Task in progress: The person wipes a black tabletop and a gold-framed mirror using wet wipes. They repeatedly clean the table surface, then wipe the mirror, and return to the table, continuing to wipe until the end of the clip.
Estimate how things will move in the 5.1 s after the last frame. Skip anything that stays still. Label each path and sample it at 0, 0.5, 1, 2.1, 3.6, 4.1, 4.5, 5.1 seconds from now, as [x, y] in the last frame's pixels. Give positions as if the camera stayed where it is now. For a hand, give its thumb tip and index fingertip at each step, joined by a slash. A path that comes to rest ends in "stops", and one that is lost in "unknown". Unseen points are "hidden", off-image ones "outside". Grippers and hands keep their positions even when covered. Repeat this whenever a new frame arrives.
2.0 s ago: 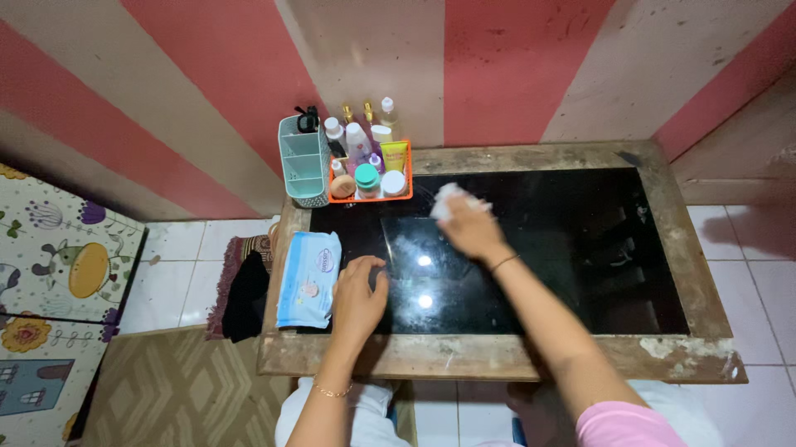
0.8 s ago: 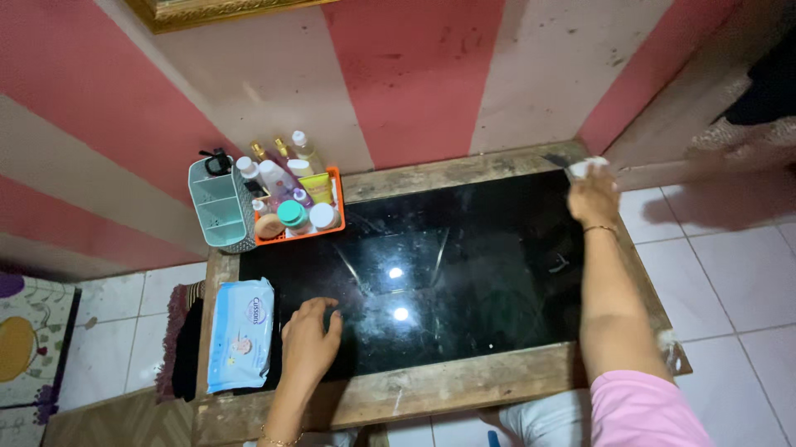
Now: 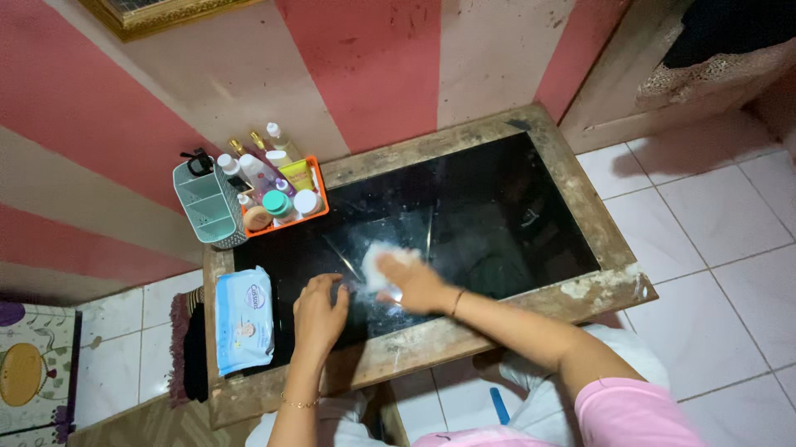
blue wet wipes pack: [244, 320] [244, 320] [244, 320] [283, 307] [276, 311] stops
crumpled off-white wipe: [386, 267] [581, 189] [442, 248] [341, 238] stops
left hand: [343, 288]/[338, 279] [352, 296]/[347, 287] [366, 296]/[360, 285] [268, 317]/[251, 303] [270, 326]/[264, 304] [264, 325]/[274, 293] [285, 327]/[274, 293] [285, 330]/[271, 294]
right hand: [383, 298]/[382, 262] [576, 194]/[589, 186] [444, 277]/[449, 257] [330, 252]/[334, 231] [275, 290]/[284, 290] [270, 316]/[271, 309] stops

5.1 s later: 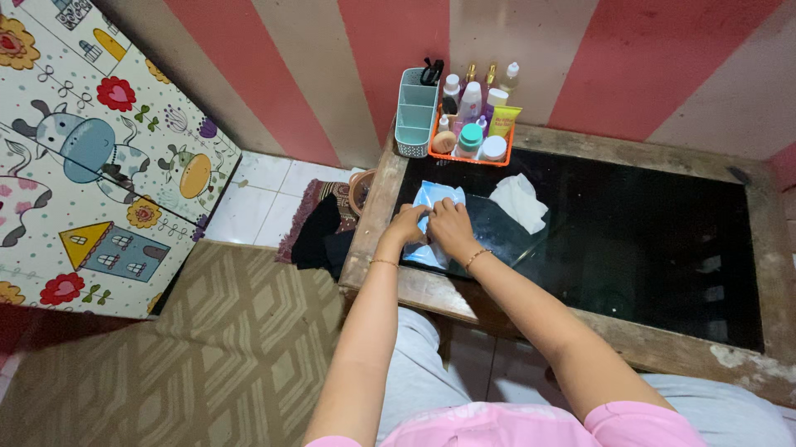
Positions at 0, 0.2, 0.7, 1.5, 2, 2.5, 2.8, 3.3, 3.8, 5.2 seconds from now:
blue wet wipes pack: [433, 226] [432, 226] [433, 227] [433, 228] [445, 220] [571, 161] [575, 145] stops
smooth white wet wipe: hidden hidden [432, 229] [439, 205] [510, 234] [563, 197] [552, 187] [503, 216] [482, 240] [396, 184]
left hand: [426, 246]/[428, 211] [426, 245]/[429, 212] [427, 245]/[429, 212] [428, 245]/[427, 215] [442, 233]/[445, 227] [485, 209]/[481, 192] [493, 212]/[487, 194] [496, 202]/[487, 206] [439, 195]/[422, 191] [323, 239]/[315, 230]
right hand: [431, 229]/[434, 220] [432, 226]/[436, 217] [432, 221]/[432, 214] [462, 177]/[462, 179] [501, 210]/[494, 204] [572, 173]/[563, 168] [585, 153]/[566, 165] [520, 203]/[512, 203] [507, 237]/[507, 222] [393, 201]/[387, 178]

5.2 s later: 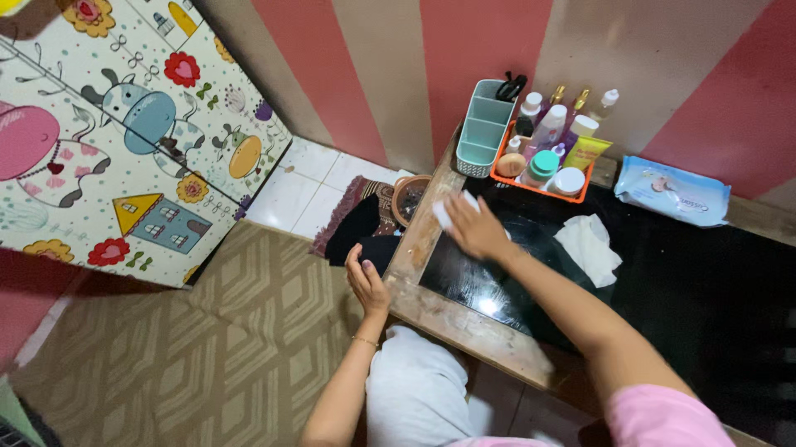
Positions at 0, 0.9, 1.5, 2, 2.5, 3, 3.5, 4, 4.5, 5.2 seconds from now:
crumpled off-white wipe: [588, 248] [588, 248] [588, 248] [588, 248] [588, 248] [588, 248] [588, 248] [687, 314] [596, 291] [518, 326]
smooth white wet wipe: [453, 210] [411, 246] [617, 237] [451, 289] [534, 269] [499, 324] [558, 322] outside outside outside
left hand: [366, 261]/[358, 247] [362, 264]/[348, 247] [363, 263]/[349, 248] [367, 264]/[352, 251] [372, 263]/[357, 248] [362, 265]/[351, 250] [510, 250]/[509, 237] [701, 372]/[721, 358] [604, 332]/[612, 319] [561, 324]/[575, 301]
right hand: [447, 229]/[444, 202] [410, 269]/[401, 248] [600, 245]/[615, 222] [430, 319]/[438, 284] [494, 267]/[527, 247] [483, 347]/[486, 315] [535, 336]/[545, 314] outside outside outside

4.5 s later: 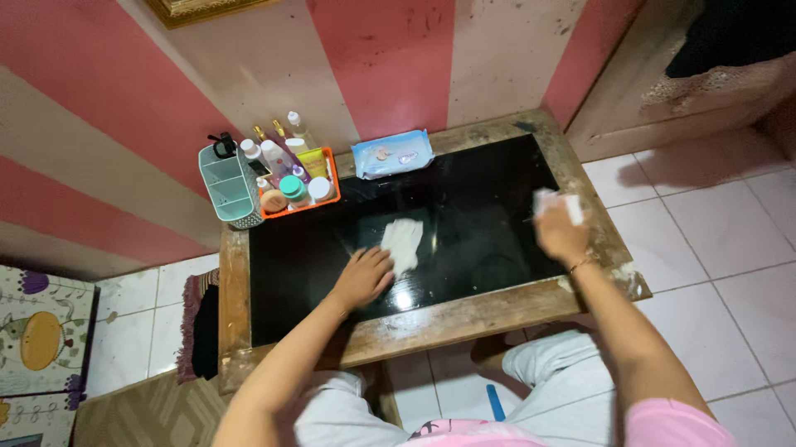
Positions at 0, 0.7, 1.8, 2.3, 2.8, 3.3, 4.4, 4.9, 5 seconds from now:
crumpled off-white wipe: [400, 245] [358, 303] [353, 280] [352, 279] [350, 279] [358, 276] [354, 280] stops
smooth white wet wipe: [560, 207] [515, 174] [406, 195] [364, 217] [522, 159] [510, 125] [562, 166] [442, 214] [507, 177]
left hand: [390, 276]/[391, 263] [354, 293]/[353, 270] [339, 274]/[339, 258] [338, 273]/[338, 257] [337, 271]/[338, 254] [343, 267]/[341, 249] [338, 269]/[337, 250] stops
right hand: [538, 218]/[542, 196] [498, 191]/[501, 182] [372, 192]/[399, 175] [360, 242]/[348, 227] [486, 152]/[496, 141] [484, 124]/[483, 115] [534, 161]/[547, 142] [436, 236]/[429, 219] [487, 186]/[494, 166]

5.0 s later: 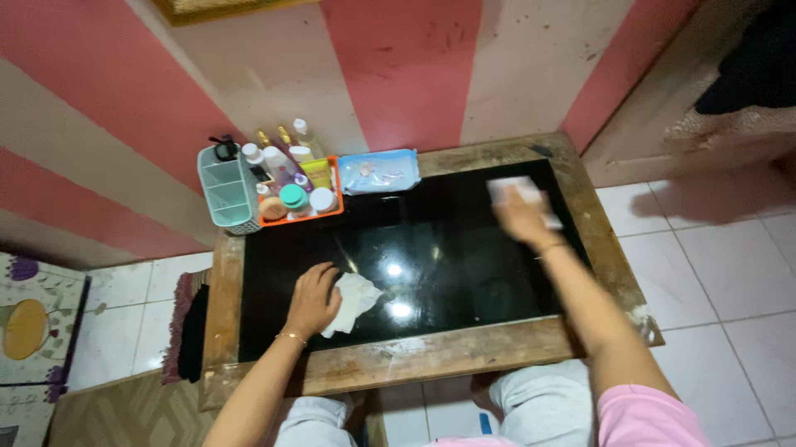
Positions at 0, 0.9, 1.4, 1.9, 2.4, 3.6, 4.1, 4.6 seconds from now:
crumpled off-white wipe: [352, 303] [353, 301] [353, 298] [351, 298] [350, 297] [327, 189] [325, 45] [329, 60]
smooth white wet wipe: [519, 196] [574, 204] [397, 304] [467, 232] outside outside outside outside
left hand: [337, 290]/[335, 268] [339, 289]/[338, 269] [337, 286]/[337, 268] [336, 288]/[337, 270] [337, 287]/[335, 278] [305, 184]/[301, 174] [302, 35]/[299, 34] [306, 42]/[304, 43]
right hand: [497, 204]/[506, 184] [554, 212]/[561, 187] [397, 331]/[376, 315] [456, 232]/[456, 231] outside outside outside outside

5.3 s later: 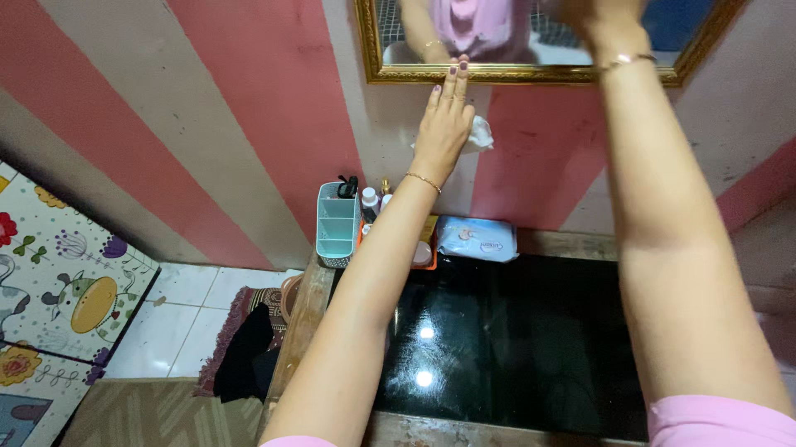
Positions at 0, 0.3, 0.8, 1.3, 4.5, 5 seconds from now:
crumpled off-white wipe: [478, 134] [471, 133] hidden hidden hidden [415, 138]
smooth white wet wipe: [442, 22] [370, 22] [438, 31] [495, 23] [369, 17] [590, 66]
left hand: [464, 115]/[459, 116] [460, 117]/[459, 106] [461, 115]/[462, 88] [462, 116]/[462, 94] [389, 121]/[393, 117] [392, 120]/[395, 121]

